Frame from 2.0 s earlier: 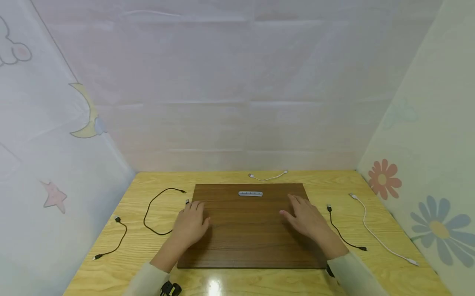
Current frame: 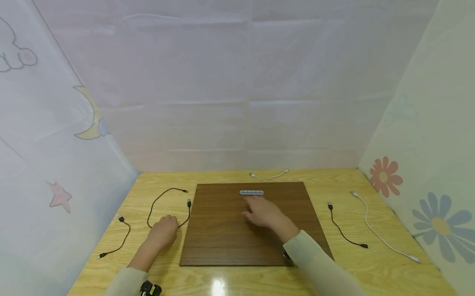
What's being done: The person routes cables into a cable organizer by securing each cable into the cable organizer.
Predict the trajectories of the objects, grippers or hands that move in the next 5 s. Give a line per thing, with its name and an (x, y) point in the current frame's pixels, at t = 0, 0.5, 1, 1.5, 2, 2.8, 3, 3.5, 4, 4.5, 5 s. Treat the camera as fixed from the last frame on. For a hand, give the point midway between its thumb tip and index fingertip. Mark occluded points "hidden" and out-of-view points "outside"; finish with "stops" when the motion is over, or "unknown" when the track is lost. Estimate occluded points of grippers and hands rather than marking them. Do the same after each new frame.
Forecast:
long black USB cable: (148, 222) (149, 220) (155, 216) (165, 219) (175, 222) (186, 231) (188, 231) (194, 231) (198, 227) stops
left hand: (176, 230) (180, 217) (188, 208) (202, 209) (214, 215) (227, 227) (229, 228) (233, 228) (235, 226) stops
right hand: (248, 206) (238, 207) (232, 205) (226, 201) (227, 203) (235, 202) (237, 201) (242, 196) (245, 193) stops

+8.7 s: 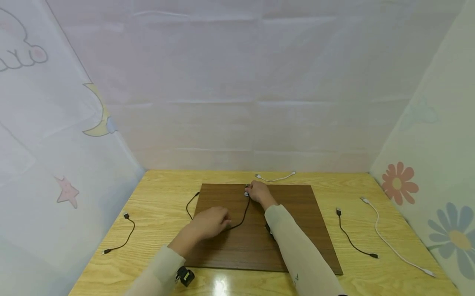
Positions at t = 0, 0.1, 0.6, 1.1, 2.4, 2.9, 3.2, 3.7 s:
long black USB cable: (229, 228) (222, 232) stops
short black USB cable: (129, 237) (129, 237) (129, 237) (129, 237) (135, 225) (134, 217) (135, 215) (148, 211)
left hand: (233, 224) (227, 220) (192, 209) (163, 214) (132, 233) (135, 228) (134, 222) (147, 214)

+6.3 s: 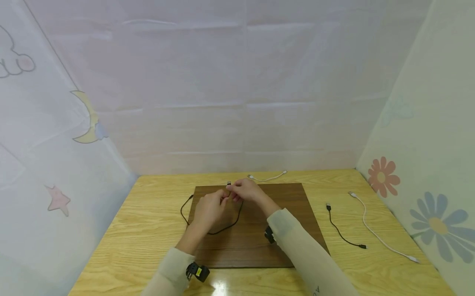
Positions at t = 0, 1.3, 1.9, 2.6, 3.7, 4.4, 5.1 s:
short black USB cable: (225, 197) (242, 201) (242, 207) (242, 209) (246, 210) stops
left hand: (231, 200) (240, 213) (245, 221) (243, 223) (248, 226) stops
right hand: (233, 192) (249, 186) (249, 190) stops

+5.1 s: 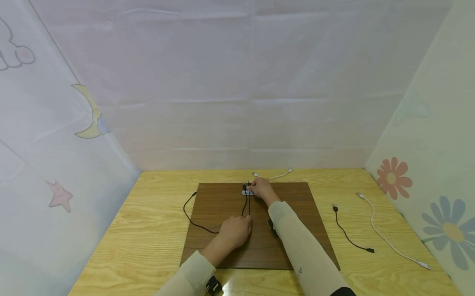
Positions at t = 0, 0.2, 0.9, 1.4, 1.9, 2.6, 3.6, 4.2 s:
left hand: (255, 226) (254, 226) (252, 228) (252, 228) (253, 230) (252, 232) (250, 240) (249, 234)
right hand: (255, 190) (255, 190) (256, 190) (255, 191) (254, 188) (255, 190) (276, 179) (277, 180)

